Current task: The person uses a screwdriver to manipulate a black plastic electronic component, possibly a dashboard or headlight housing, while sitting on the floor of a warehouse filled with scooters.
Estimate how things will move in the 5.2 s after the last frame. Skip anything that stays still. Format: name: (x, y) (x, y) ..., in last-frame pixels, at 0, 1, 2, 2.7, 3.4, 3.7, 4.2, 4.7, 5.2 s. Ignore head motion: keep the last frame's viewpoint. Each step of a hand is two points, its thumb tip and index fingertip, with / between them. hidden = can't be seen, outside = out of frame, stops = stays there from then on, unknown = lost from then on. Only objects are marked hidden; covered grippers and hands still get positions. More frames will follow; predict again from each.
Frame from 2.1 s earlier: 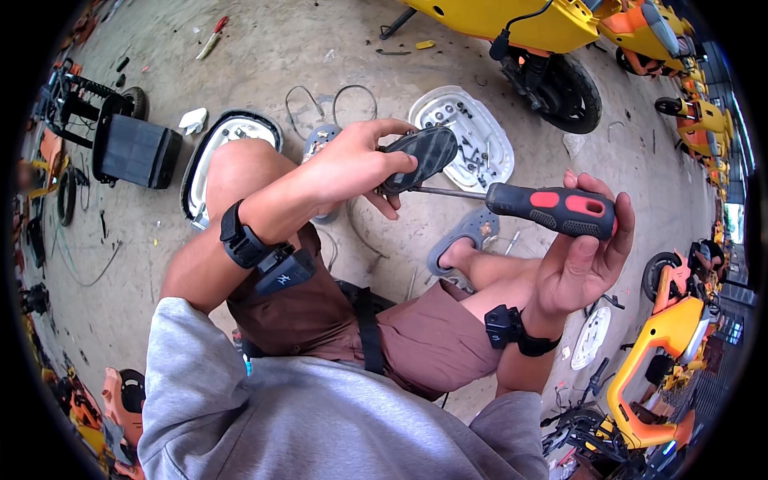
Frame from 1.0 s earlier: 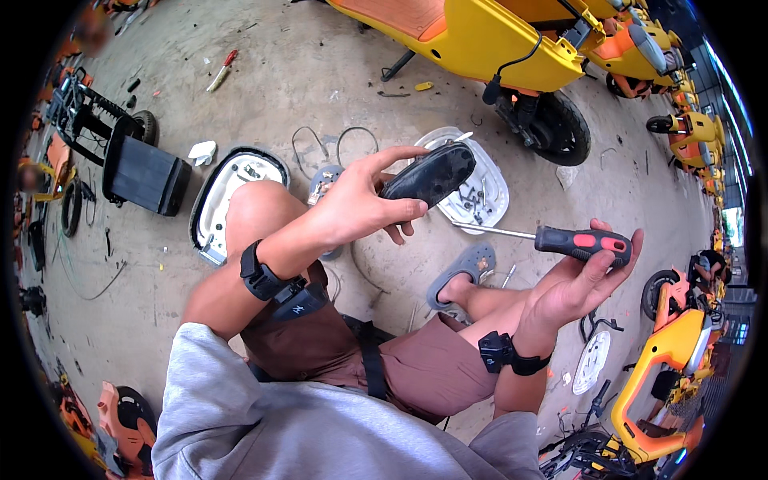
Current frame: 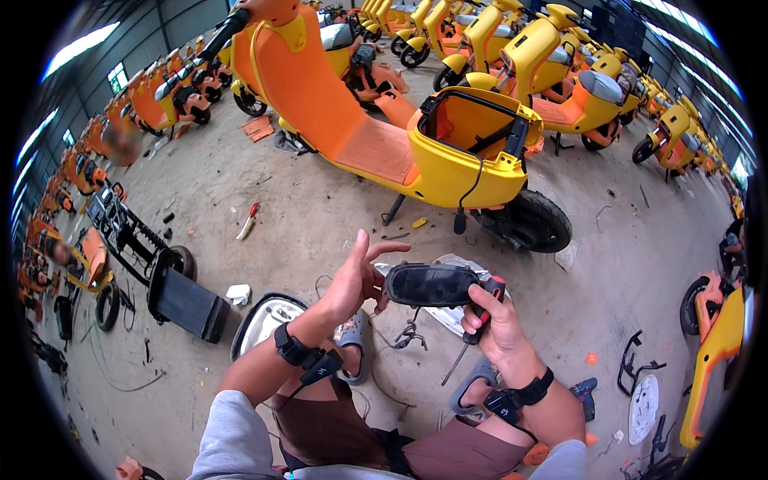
red and black screwdriver: (478, 322) (503, 305) (487, 314) (488, 323) (486, 321) (485, 318) (486, 325) (500, 311) (499, 315)
black oval dashboard unit with cable: (432, 286) (464, 274) (442, 266) (476, 290) (463, 279) (443, 267) (455, 271) (469, 263) (455, 316)
left hand: (372, 237)/(410, 252) (466, 296)/(465, 291) (451, 288)/(445, 287) (459, 295)/(456, 283) (445, 275)/(444, 287) (448, 284)/(450, 285) (450, 302)/(454, 293) (449, 312)/(459, 301) (426, 324)/(430, 312)
right hand: (477, 287)/(475, 292) (502, 279)/(500, 275) (490, 276)/(482, 282) (482, 288)/(477, 294) (490, 284)/(478, 291) (495, 282)/(481, 286) (498, 282)/(488, 289) (501, 277)/(501, 280) (476, 317)/(481, 310)

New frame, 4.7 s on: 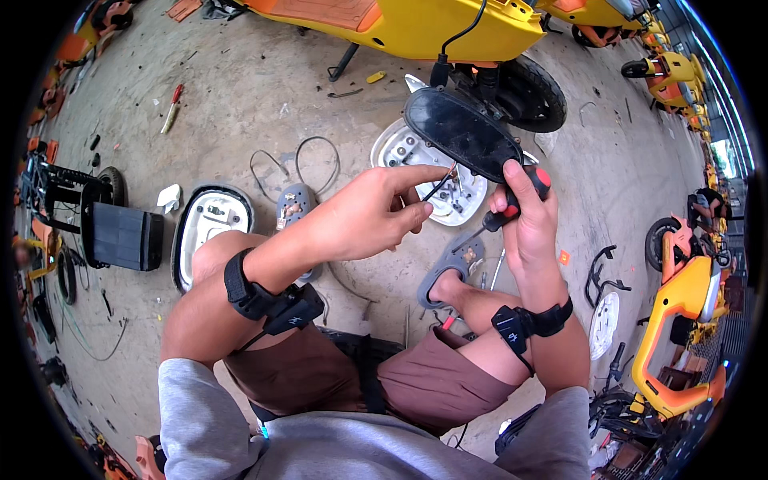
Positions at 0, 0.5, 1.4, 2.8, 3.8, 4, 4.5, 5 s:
red and black screwdriver: (504, 212) (502, 218) (499, 243) (518, 212) (534, 221) (530, 225) (522, 242) (531, 224)
black oval dashboard unit with cable: (462, 133) (439, 209) (426, 265) (479, 132) (492, 132) (491, 134) (444, 255) (485, 146)
left hand: (430, 209)/(444, 189) (393, 222)/(399, 205) (437, 217)/(437, 218) (421, 205)/(433, 179) (404, 171)/(415, 147) (407, 167)/(408, 137) (426, 218)/(443, 200) (397, 240)/(395, 223)
right hand: (512, 163)/(507, 165) (469, 217)/(475, 205) (497, 248)/(468, 227) (526, 161)/(525, 165) (540, 172)/(540, 172) (559, 171)/(549, 177) (510, 226)/(505, 228) (543, 170)/(537, 177)

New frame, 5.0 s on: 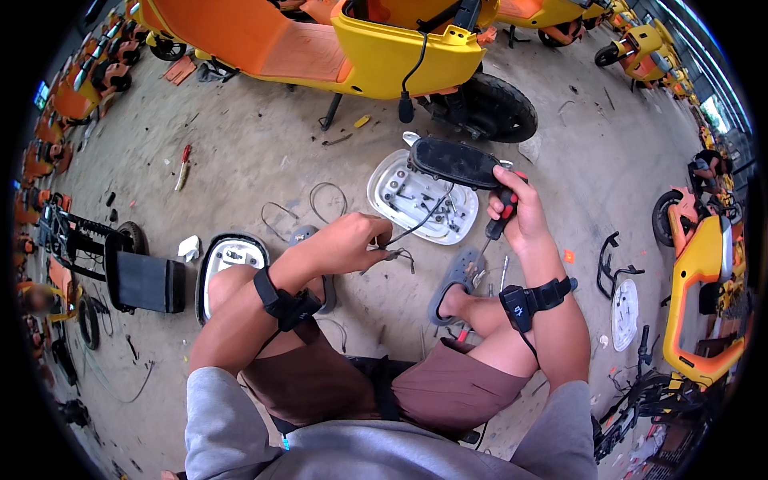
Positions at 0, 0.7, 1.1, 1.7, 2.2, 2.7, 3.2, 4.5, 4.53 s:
red and black screwdriver: (500, 218) (453, 224) (478, 205) (475, 178) (491, 183) (585, 180) (538, 350) hidden hidden
black oval dashboard unit with cable: (456, 163) (392, 165) (225, 127) (251, 306) (283, 366) (291, 316) stops
scooter seat with white underside and black rim: (232, 271) (232, 271) (232, 271) (232, 271) (232, 271) (235, 292) (234, 288) (408, 264) (407, 266)
left hand: (388, 253)/(384, 241) (366, 163)/(365, 164) (180, 166)/(184, 161) (240, 316)/(237, 314) (270, 371)/(270, 364) (241, 344)/(242, 342) (242, 334)/(245, 332) (350, 279)/(348, 271) (349, 283)/(346, 272)
right hand: (499, 168)/(497, 176) (440, 176)/(439, 176) (462, 158)/(453, 155) (455, 172)/(453, 168) (483, 152)/(487, 133) (614, 141)/(599, 135) (550, 330)/(549, 331) (473, 404)/(481, 399) (474, 405)/(483, 400)

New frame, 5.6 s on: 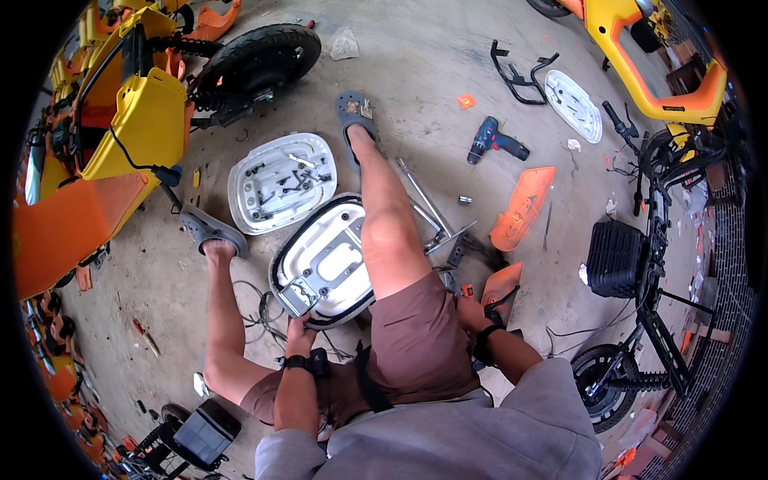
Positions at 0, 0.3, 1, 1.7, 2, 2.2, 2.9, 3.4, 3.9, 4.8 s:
slim metal socket bit: hidden hidden hidden hidden hidden (498, 178) (460, 152) (482, 156) stops
left hand: (309, 313)/(305, 301) (297, 313)/(277, 313) (360, 251)/(356, 248) (335, 251)/(332, 247) (335, 247)/(333, 243) (336, 246)/(334, 242) (336, 247)/(330, 246) (335, 249)/(329, 245) stops
right hand: (448, 310)/(458, 304) (457, 296)/(461, 290) (451, 235)/(456, 229) (512, 202)/(511, 207) (501, 205)/(507, 202) (500, 186)/(507, 184) (466, 154)/(479, 150) (485, 155)/(499, 164) (484, 155)/(497, 164) (483, 150)/(497, 157)

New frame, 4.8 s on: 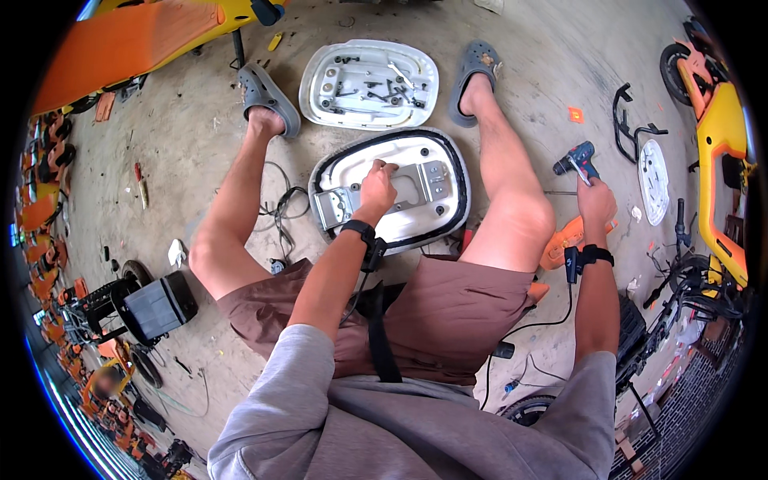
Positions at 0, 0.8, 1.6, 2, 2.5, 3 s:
left hand: (392, 179)/(393, 169) (347, 212)/(345, 209) (348, 203)/(345, 195) (342, 198)/(341, 196) stops
right hand: (582, 170)/(587, 183) (574, 168)/(580, 178) (576, 180)/(583, 191) (579, 187)/(586, 197) (577, 185)/(584, 194) (573, 179)/(580, 192)

